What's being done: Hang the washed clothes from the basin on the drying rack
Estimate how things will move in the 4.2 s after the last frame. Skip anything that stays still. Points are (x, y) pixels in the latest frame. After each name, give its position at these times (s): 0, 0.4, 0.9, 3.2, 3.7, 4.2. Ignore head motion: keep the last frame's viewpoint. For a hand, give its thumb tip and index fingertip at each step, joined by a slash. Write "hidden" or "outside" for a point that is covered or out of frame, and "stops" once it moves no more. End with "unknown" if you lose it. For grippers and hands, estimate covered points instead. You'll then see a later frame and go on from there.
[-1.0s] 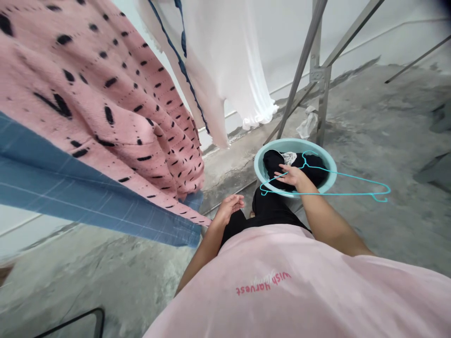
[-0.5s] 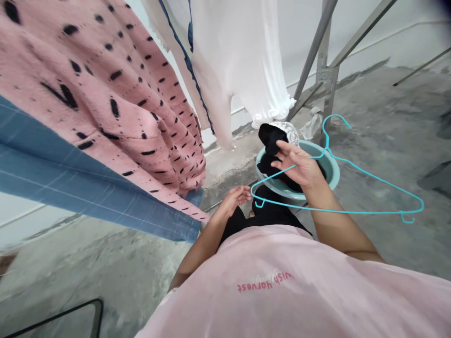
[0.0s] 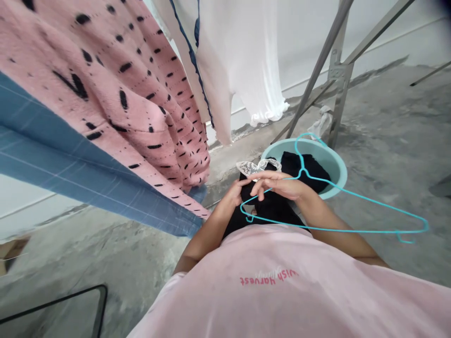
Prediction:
turquoise clothes hanger: (321, 199) (360, 172) (334, 179) (311, 168) (326, 150) (353, 161)
black top with white lace collar: (271, 183) (264, 188) (261, 190) (256, 176) (258, 178) (261, 181)
left hand: (252, 179)/(254, 179) (242, 184)/(244, 185) (250, 178)/(254, 180) (225, 140)/(235, 141) unknown
right hand: (265, 181)/(249, 178) (308, 150)/(304, 143) (275, 171)/(269, 167) (315, 170)/(323, 168) (359, 152)/(346, 153) (431, 175)/(397, 178)

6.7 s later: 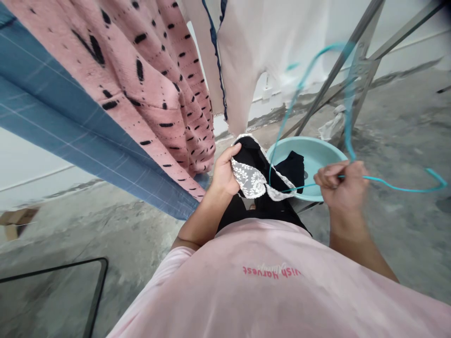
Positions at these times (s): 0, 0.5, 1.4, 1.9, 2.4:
turquoise clothes hanger: (324, 150) (324, 175) (323, 168) (321, 167) (313, 173)
black top with white lace collar: hidden (271, 182) (279, 188) (276, 182) (286, 190)
right hand: (354, 164)/(330, 179) (323, 174)/(323, 188) (313, 166)/(319, 173) (312, 168)/(318, 176) (300, 175)/(307, 182)

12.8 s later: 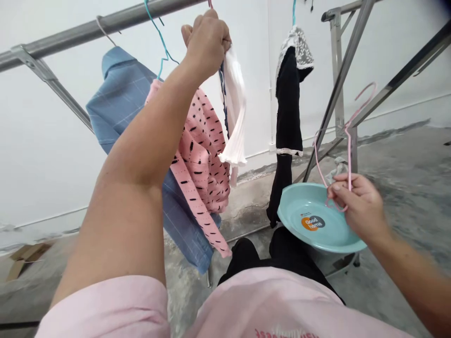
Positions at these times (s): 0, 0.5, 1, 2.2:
black top with white lace collar: (289, 113) (289, 113) (289, 113) (281, 120)
white blue-trimmed cardigan on hanger: (233, 103) (233, 113) (226, 119) (226, 119)
pink clothes hanger: (338, 155) (342, 188) (351, 221) (300, 201)
left hand: (219, 53)/(228, 50) (215, 45)/(226, 32) (310, 215)/(304, 214) (264, 202)/(262, 191)
right hand: (330, 186)/(337, 180) (329, 226)/(333, 219) (323, 222)/(323, 220) (303, 221)/(300, 218)

